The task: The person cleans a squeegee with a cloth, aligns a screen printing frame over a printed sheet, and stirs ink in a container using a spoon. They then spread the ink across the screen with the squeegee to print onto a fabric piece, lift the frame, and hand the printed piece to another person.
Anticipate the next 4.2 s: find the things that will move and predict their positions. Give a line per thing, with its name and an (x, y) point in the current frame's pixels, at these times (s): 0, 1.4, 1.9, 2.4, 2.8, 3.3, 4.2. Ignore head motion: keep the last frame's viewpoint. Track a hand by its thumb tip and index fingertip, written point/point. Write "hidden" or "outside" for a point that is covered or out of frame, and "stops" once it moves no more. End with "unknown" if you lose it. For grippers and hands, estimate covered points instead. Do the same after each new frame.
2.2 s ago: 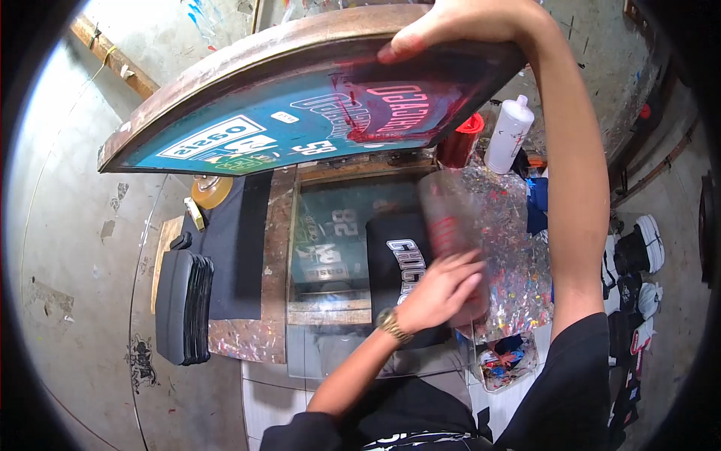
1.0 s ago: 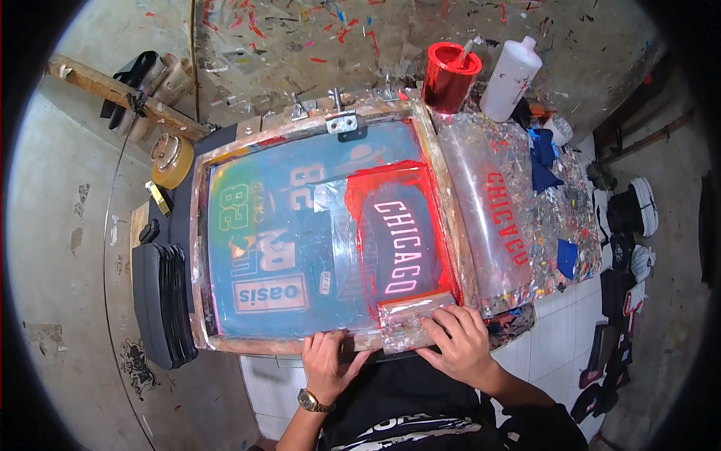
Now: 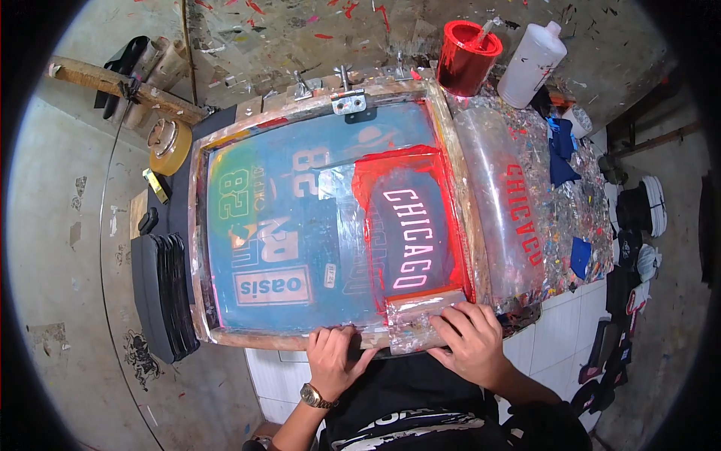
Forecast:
left hand: (374, 348)/(354, 332) (374, 349)/(355, 334) (374, 349)/(355, 334) (375, 348)/(355, 333) (376, 348)/(355, 334) (375, 338)/(346, 318) (473, 117)/(442, 76)
right hand: (433, 349)/(436, 319) (416, 356)/(428, 303) (429, 353)/(432, 322) (429, 353)/(432, 321) (427, 353)/(431, 320) (480, 262)/(491, 224) (494, 35)/(501, 30)

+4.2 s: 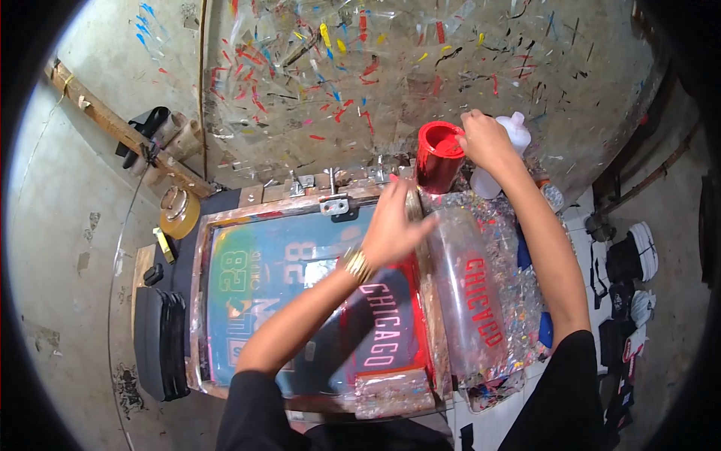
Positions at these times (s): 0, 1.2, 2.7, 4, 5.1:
wooden screen printing frame: (315, 302) (309, 299) (266, 120) (270, 115) hidden
black fabric piece with CHICAGO print: hidden hidden (356, 364) (359, 349) hidden
left hand: (433, 222)/(408, 187) (306, 414)/(295, 402) (368, 209)/(356, 195) (372, 192)/(368, 173) unknown
right hand: (459, 138)/(467, 131) (386, 425)/(379, 404) (279, 77)/(342, 5) (275, 48)/outside unknown

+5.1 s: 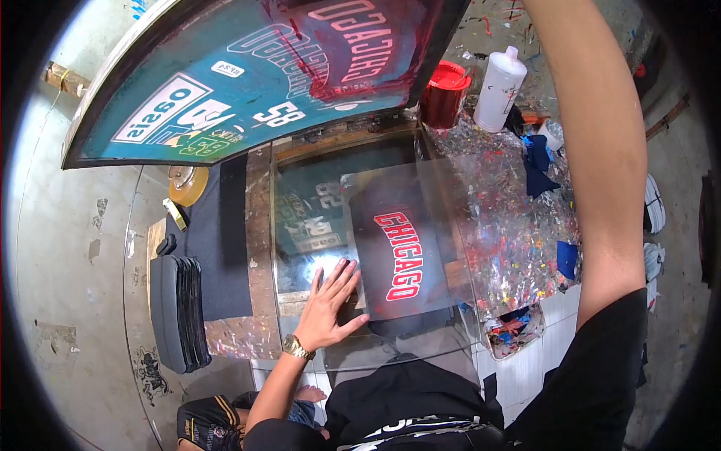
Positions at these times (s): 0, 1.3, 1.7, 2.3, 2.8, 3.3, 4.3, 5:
clear film with red CHICAGO print: (408, 242) (408, 242) (408, 242) (457, 232) (500, 221) stops
ink-stained squeegee: hidden hidden hidden hidden (404, 318) (414, 321) (415, 320) (421, 322)

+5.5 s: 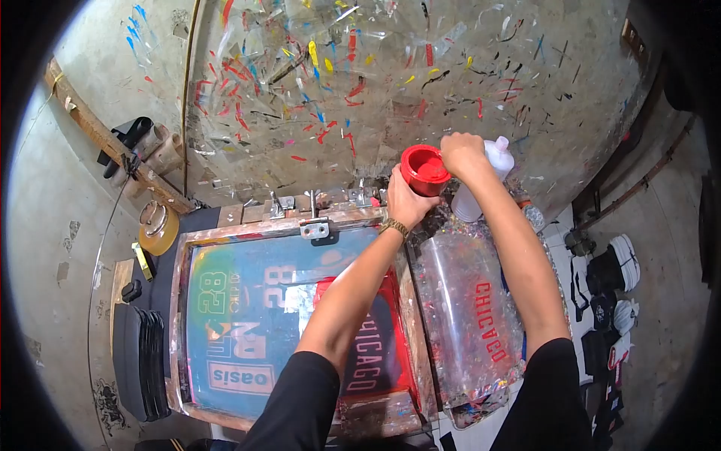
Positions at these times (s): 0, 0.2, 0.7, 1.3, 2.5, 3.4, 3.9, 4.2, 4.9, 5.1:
red ink container: (425, 173) (426, 172) (358, 321) (329, 374) (338, 368) (334, 360) (325, 356) (325, 349) (308, 307) (286, 296)
ink-covered spoon: (435, 165) (435, 157) (379, 312) (344, 380) (364, 360) (367, 352) (359, 338) (370, 328) (359, 284) (376, 274)
left hand: (442, 198)/(403, 160) (440, 203)/(404, 160) (368, 352)/(336, 287) (343, 394)/(296, 341) (351, 390)/(306, 339) (345, 382)/(302, 331) (340, 378)/(295, 327) (338, 370)/(292, 320) (323, 331)/(275, 286) (306, 321)/(252, 279)
right hand: (447, 154)/(451, 149) (445, 142)/(450, 140) (383, 324)/(392, 316) (358, 381)/(357, 377) (373, 378)/(375, 375) (390, 376)/(390, 370) (406, 370)/(403, 362) (395, 341)/(397, 347) (408, 278)/(411, 298) (425, 270)/(426, 289)

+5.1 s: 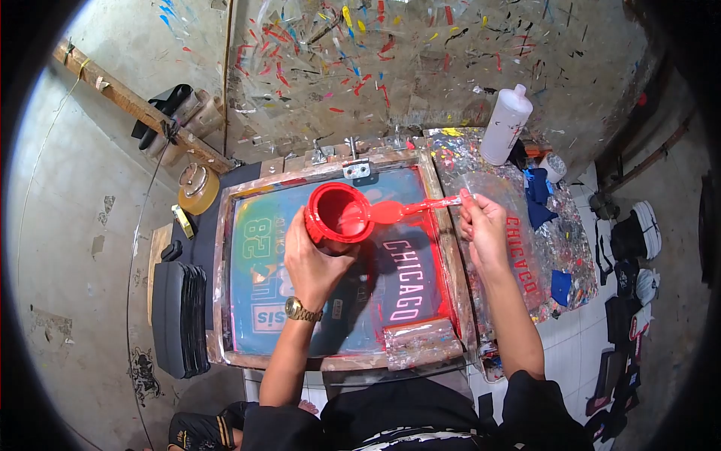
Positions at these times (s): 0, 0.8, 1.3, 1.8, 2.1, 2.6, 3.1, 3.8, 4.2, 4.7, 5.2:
red ink container: (338, 218) (336, 222) (331, 221) (333, 222) (340, 222) (358, 213) (408, 137) (463, 119) (460, 129) stops
ink-covered spoon: (415, 207) (443, 211) (435, 206) (429, 207) (447, 217) (426, 172) (422, 133) (475, 108) stops
ink-stained squeegee: (421, 342) (421, 342) (421, 342) (421, 342) (421, 342) (421, 342) (421, 342) (420, 343) (401, 304) (396, 214) (392, 214)
left hand: (354, 245)/(305, 206) (354, 249)/(302, 207) (349, 251)/(296, 209) (351, 252)/(299, 209) (356, 251)/(307, 208) (365, 246)/(324, 197) (427, 169)/(388, 125) (479, 143)/(444, 113) (385, 268)/(365, 242) (354, 372)/(338, 347) (355, 373)/(340, 355)
right hand: (461, 190)/(463, 208) (474, 199)/(472, 213) (466, 196)/(464, 202) (464, 204)/(462, 203) (483, 211)/(480, 212) (472, 155)/(470, 158) (440, 121)/(452, 122) (427, 364)/(420, 345) (419, 306)/(417, 295) (396, 221)/(395, 204) (394, 223)/(396, 204)

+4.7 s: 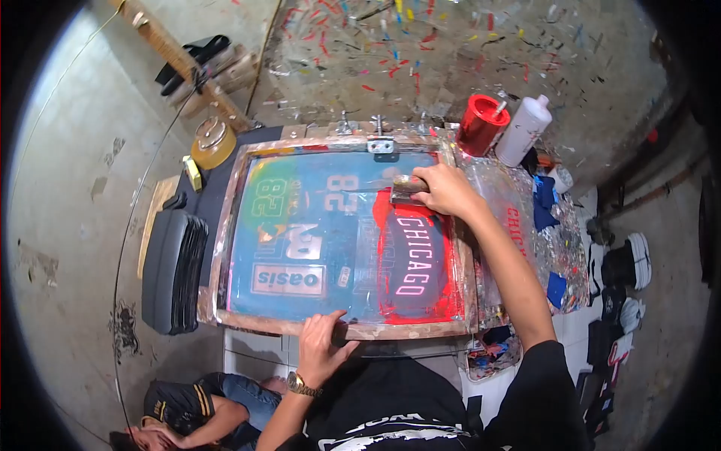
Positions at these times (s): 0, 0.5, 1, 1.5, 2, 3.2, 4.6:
ink-stained squeegee: (415, 192) (412, 191) (412, 191) (407, 198) (414, 312) (417, 320) hidden
left hand: (354, 343)/(344, 313) (356, 343)/(344, 321) (356, 343)/(345, 324) (359, 342)/(345, 327) stops
right hand: (416, 197)/(417, 181) (414, 198)/(418, 181) (416, 202)/(413, 183) (406, 206)/(410, 188) (415, 317)/(419, 311) (402, 347)/(417, 320) unknown

